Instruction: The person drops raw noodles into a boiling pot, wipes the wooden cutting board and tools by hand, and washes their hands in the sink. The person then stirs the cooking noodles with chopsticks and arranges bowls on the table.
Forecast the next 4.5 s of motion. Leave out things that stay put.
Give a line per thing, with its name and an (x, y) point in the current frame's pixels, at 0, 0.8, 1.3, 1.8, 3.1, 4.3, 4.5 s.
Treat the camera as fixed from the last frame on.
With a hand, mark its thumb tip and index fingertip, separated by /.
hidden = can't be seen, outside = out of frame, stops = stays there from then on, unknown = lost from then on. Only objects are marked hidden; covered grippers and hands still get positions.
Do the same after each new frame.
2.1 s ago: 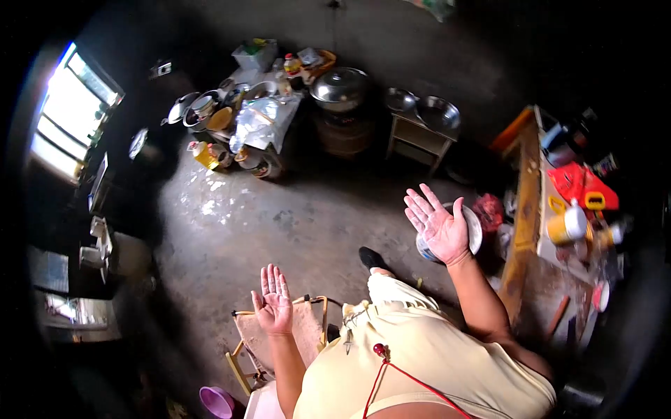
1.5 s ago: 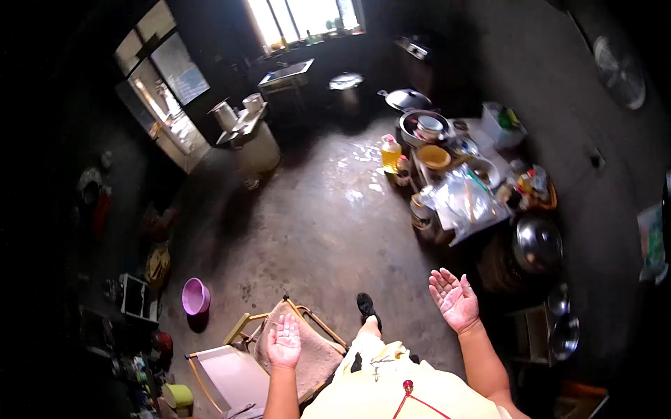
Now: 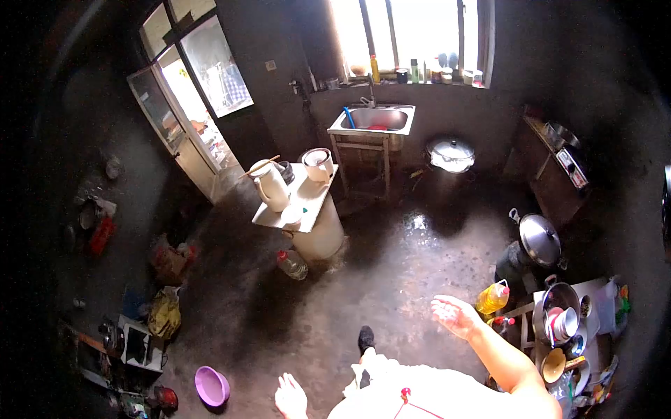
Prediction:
left hand: (276, 387)/(278, 376) (321, 194)/(326, 189) (318, 183)/(320, 179) (334, 124)/(338, 121) (367, 109)/(370, 114) (363, 113)/(369, 115) (367, 110)/(374, 110)
right hand: (448, 299)/(439, 299) (457, 214)/(455, 213) (419, 151)/(415, 152) (395, 121)/(391, 121) (371, 106)/(371, 107) (385, 132)/(384, 133) (375, 111)/(373, 109)

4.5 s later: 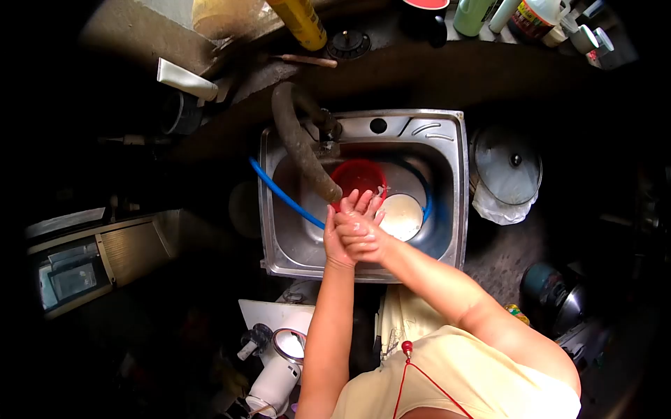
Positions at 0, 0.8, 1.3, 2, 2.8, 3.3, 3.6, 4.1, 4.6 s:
left hand: (330, 209)/(352, 194) (345, 222)/(341, 198) (389, 240)/(382, 220) (332, 205)/(353, 190) (354, 219)/(371, 205) (335, 205)/(362, 189) (332, 207)/(340, 202) (381, 243)/(378, 234) (385, 342)/(381, 333)
right hand: (354, 195)/(350, 210) (341, 236)/(342, 223) (373, 193)/(375, 206) (331, 195)/(324, 199) (388, 194)/(383, 196) (350, 192)/(340, 205) (338, 234)/(340, 213) (357, 209)/(375, 225) (381, 226)/(377, 216)

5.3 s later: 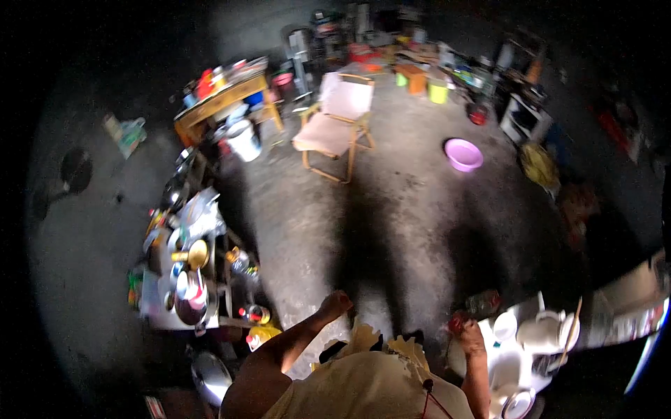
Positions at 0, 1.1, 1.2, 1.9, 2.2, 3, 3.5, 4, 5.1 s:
left hand: (351, 305)/(346, 303) (317, 349)/(315, 355) (317, 332)/(314, 337) (267, 236)/(261, 242) (261, 230)/(259, 235) (236, 206)/(233, 212) (242, 200)/(240, 209) (237, 183)/(235, 193) (231, 188)/(233, 193)
right hand: (451, 326)/(458, 324) (465, 209)/(464, 206) (451, 223)/(448, 218) (367, 131)/(366, 131) (341, 137)/(344, 136) (268, 117)/(271, 121) (240, 122)/(242, 125) (205, 140)/(205, 140) (165, 186)/(162, 186)

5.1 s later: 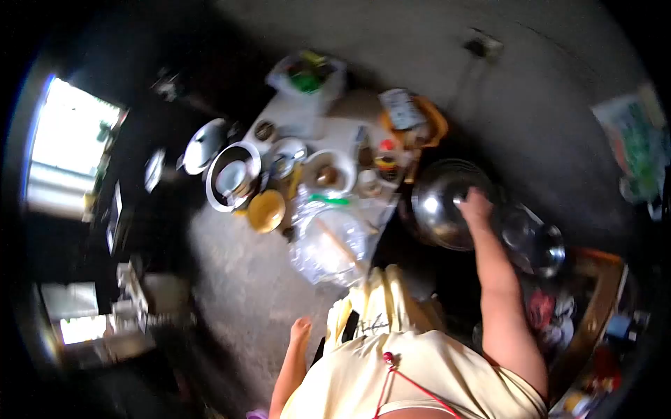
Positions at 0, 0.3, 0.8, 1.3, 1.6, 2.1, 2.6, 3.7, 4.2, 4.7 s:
domed steel pot lid: (452, 203) (479, 209) (555, 263) (541, 249) stops
pair of wooden chopsticks: (338, 242) (338, 242) (338, 242) (338, 242) (338, 242) (338, 242) (338, 242) (469, 239) hidden hidden
left hand: (309, 323)/(306, 318) (325, 332)/(324, 328) (364, 316)/(361, 309) (359, 348)/(353, 341) (360, 347)/(355, 340) (357, 336)/(352, 328) (347, 339)/(345, 333) (344, 353)/(344, 348) (370, 348)/(367, 344) (368, 349)/(365, 345)
right hand: (458, 203)/(471, 193) (498, 207)/(512, 200) (566, 258)/(575, 256) (550, 245)/(559, 243) (550, 244)/(558, 244) (527, 255)/(525, 250) (401, 277)/(399, 270) (473, 248)/(475, 249) (477, 213)/(476, 214) (473, 221)/(472, 217)

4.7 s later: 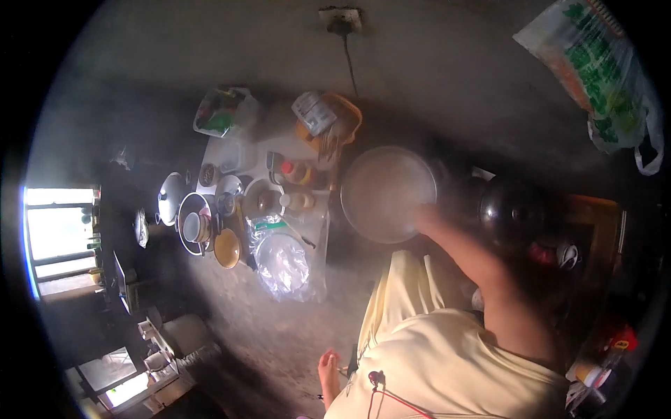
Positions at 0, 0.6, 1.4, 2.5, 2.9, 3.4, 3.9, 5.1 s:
pair of wooden chopsticks: hidden hidden hidden hidden hidden (400, 207) (410, 197) hidden
right hand: (412, 210)/(412, 205) (416, 194)/(418, 196) (410, 207)/(412, 205) (408, 178)/(408, 179) (414, 188)/(418, 184) (404, 198)/(405, 195) (412, 181)/(412, 179) (422, 183)/(425, 183)

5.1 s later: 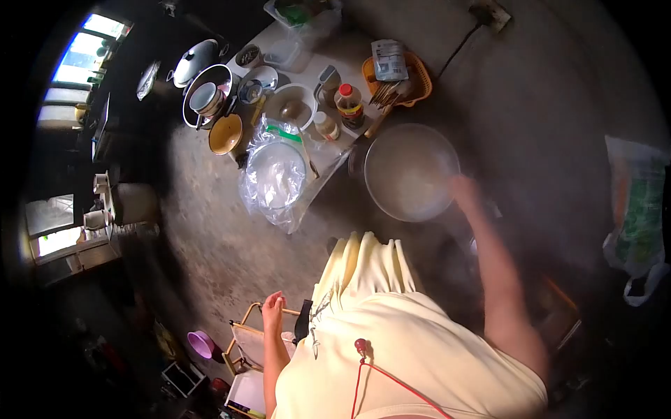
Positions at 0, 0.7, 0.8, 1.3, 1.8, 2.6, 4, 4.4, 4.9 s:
pair of wooden chopsticks: hidden hidden (428, 188) (426, 182) (427, 182) (428, 182) (368, 205) (283, 191) (285, 187)
left hand: (280, 298)/(281, 293) (279, 301)/(280, 295) (281, 302)/(281, 297) (280, 303)/(280, 298) (277, 305)/(277, 300) (274, 308)/(274, 303) (254, 298)/(248, 286) (248, 316)/(249, 312) (245, 308)/(246, 304)
right hand: (452, 182)/(452, 183) (451, 182)/(454, 177) (443, 186)/(444, 183) (439, 176)/(439, 174) (445, 168)/(445, 165) (442, 176)/(440, 172) (380, 238)/(379, 239) (294, 210)/(298, 210) (311, 239)/(321, 229)

